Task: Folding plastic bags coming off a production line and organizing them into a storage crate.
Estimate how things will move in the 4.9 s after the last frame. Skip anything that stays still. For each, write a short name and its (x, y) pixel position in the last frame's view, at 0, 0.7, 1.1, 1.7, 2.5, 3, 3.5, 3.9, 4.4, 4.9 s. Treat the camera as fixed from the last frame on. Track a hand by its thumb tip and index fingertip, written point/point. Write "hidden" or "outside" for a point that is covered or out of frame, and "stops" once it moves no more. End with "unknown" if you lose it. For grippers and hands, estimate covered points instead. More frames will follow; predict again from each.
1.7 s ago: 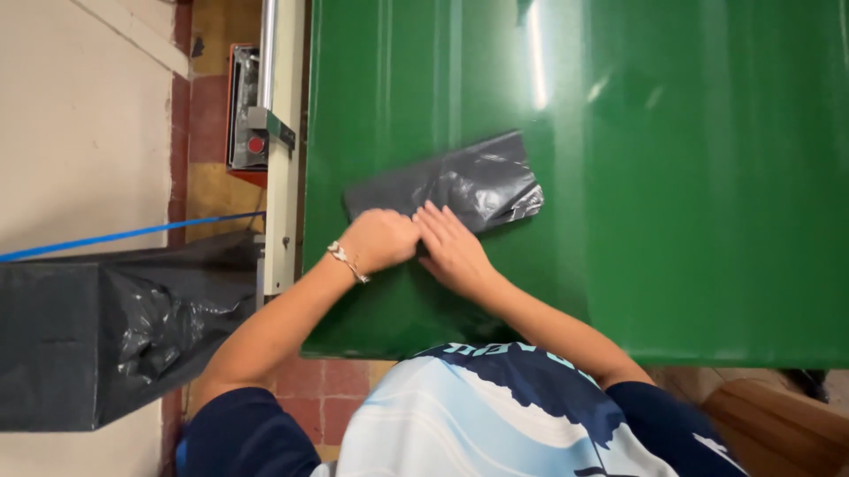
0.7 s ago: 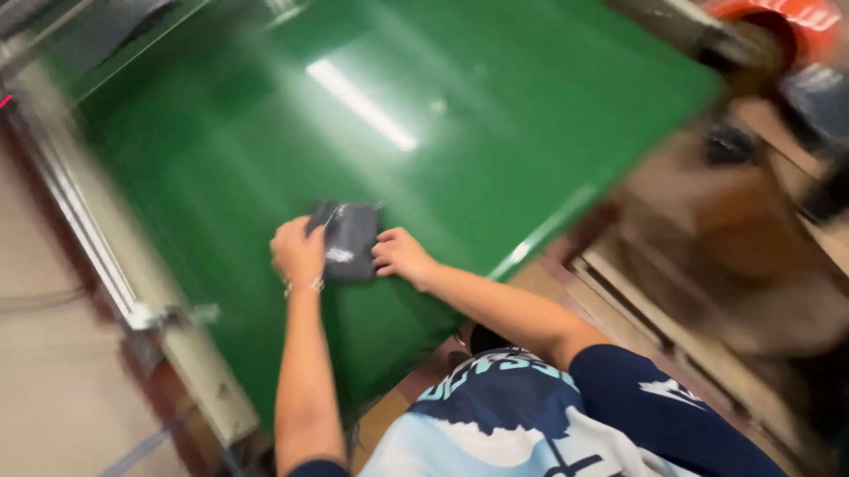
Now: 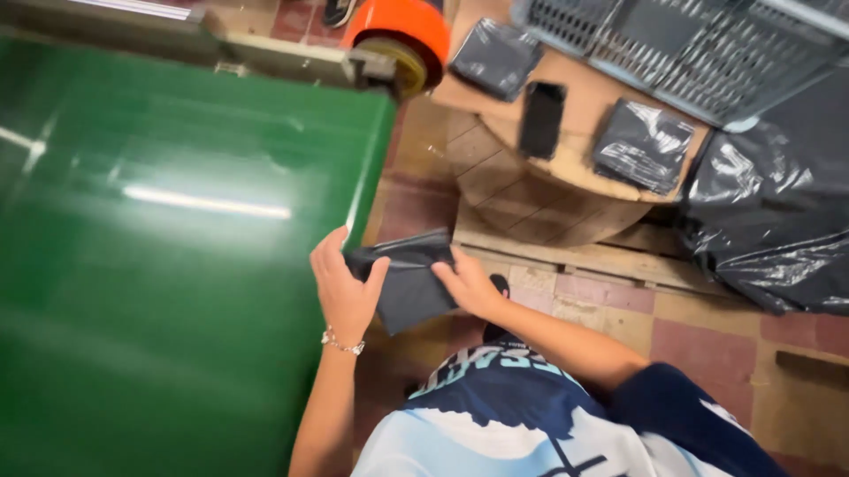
black plastic bag: (411, 278) (502, 56) (493, 68) (519, 51) outside (646, 30) hidden hidden hidden hidden
small stack of folded black bags: (496, 58) (507, 32) (512, 22) outside outside outside hidden hidden hidden hidden
black plastic bag: hidden hidden hidden hidden (268, 210) (268, 210) (268, 210) (225, 238) (192, 238) (149, 203)
left hand: (384, 258)/(349, 237) (477, 47)/(466, 36) (469, 47)/(458, 53) (504, 23)/(500, 16) outside (500, 186)/(491, 190) (408, 252)/(365, 226) (349, 258)/(337, 243) (297, 208)/(257, 195) (96, 287)/(156, 244)
right hand: (436, 262)/(433, 260) (516, 61)/(523, 54) (505, 59)/(512, 58) (512, 51)/(519, 66) outside (636, 31)/(636, 35) outside (369, 184)/(389, 171) (339, 202)/(345, 204) (128, 133)/(129, 160)

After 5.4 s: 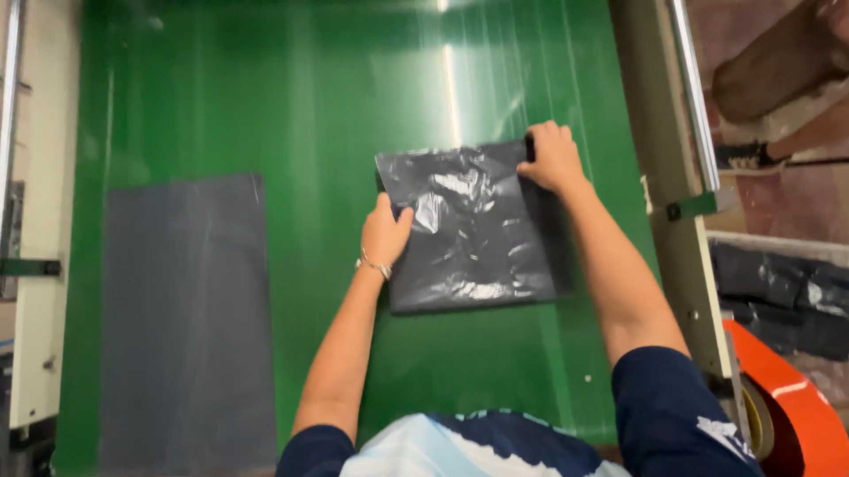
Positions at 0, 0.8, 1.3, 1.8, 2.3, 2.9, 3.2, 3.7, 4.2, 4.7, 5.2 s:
black plastic bag: (471, 228) (471, 254) (479, 265) (458, 265) (493, 303) (522, 292) (502, 294) stops
black plastic bag: (188, 325) (188, 325) (188, 325) (188, 325) (188, 325) (188, 325) (188, 325) (187, 324) (172, 298) (249, 245) (244, 243)
left hand: (410, 210)/(395, 206) (363, 192)/(424, 208) (423, 245)/(407, 219) (426, 319)/(411, 265) (485, 326)/(472, 325) (493, 266)/(477, 269) (397, 345)/(377, 321) (109, 465)/(135, 462) (17, 408)/(5, 381) (143, 234)/(134, 224) (139, 237)/(119, 227)
right hand: (519, 170)/(529, 134) (536, 220)/(537, 219) (500, 298)/(505, 270) (505, 253)/(528, 213) (473, 367)/(451, 351) (553, 325)/(552, 324) (435, 380)/(432, 362) (236, 473)/(204, 472) (224, 395)/(219, 385) (242, 215)/(265, 202) (251, 196)/(262, 161)

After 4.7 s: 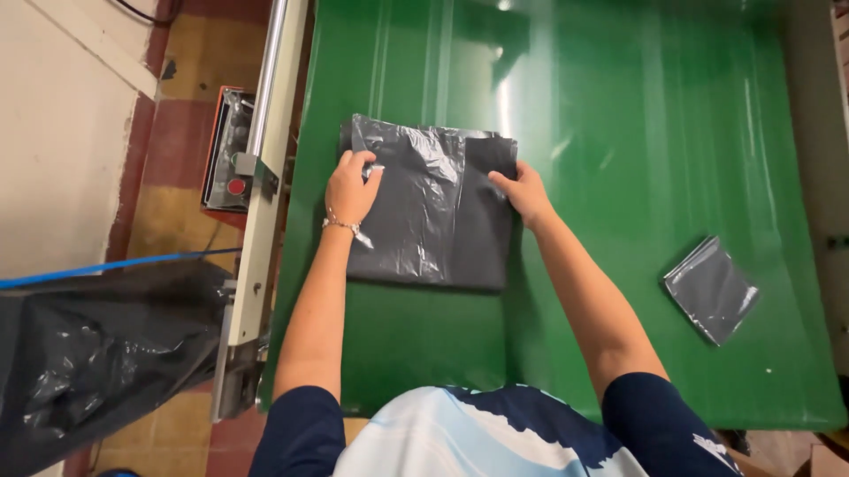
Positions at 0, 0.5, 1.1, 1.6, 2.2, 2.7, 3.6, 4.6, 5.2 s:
black plastic bag: (711, 290) (711, 290) (711, 290) (711, 290) (711, 290) (711, 290) (690, 288) outside outside
black plastic bag: (427, 205) (418, 202) (408, 239) (414, 240) (448, 251) (554, 284) (685, 282) outside outside
left hand: (380, 171)/(375, 160) (391, 172)/(384, 158) (315, 202)/(322, 196) (360, 273)/(355, 281) (425, 237)/(404, 241) (558, 294)/(541, 281) (684, 258)/(663, 240) outside outside
right hand: (485, 172)/(495, 165) (464, 157)/(479, 126) (469, 271)/(462, 268) (416, 303)/(397, 273) (472, 274)/(467, 274) (559, 292)/(584, 276) (714, 293)/(749, 278) outside outside

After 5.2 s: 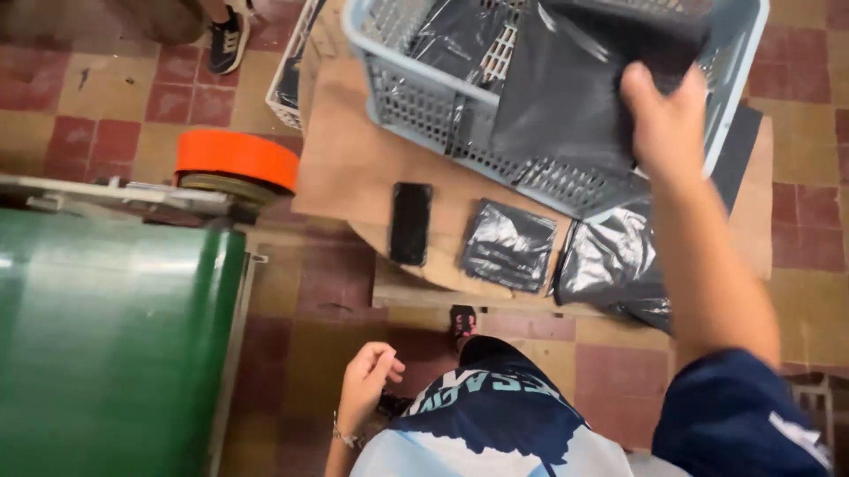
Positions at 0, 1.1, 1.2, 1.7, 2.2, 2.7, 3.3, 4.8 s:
black plastic bag: (590, 86) (514, 110) (514, 110) (514, 110) (514, 110) (514, 110) hidden hidden
black plastic bag: (590, 86) (514, 110) (514, 110) (514, 110) (514, 110) (514, 110) hidden hidden
shiny stack of folded black bags: (509, 245) (515, 237) (518, 243) (596, 260) (706, 222) (686, 222) hidden hidden
left hand: (389, 355)/(394, 360) (501, 226)/(474, 225) (504, 232)/(472, 225) (577, 267)/(567, 243) (567, 210)/(556, 209) (482, 285)/(478, 287) (312, 472)/outside outside

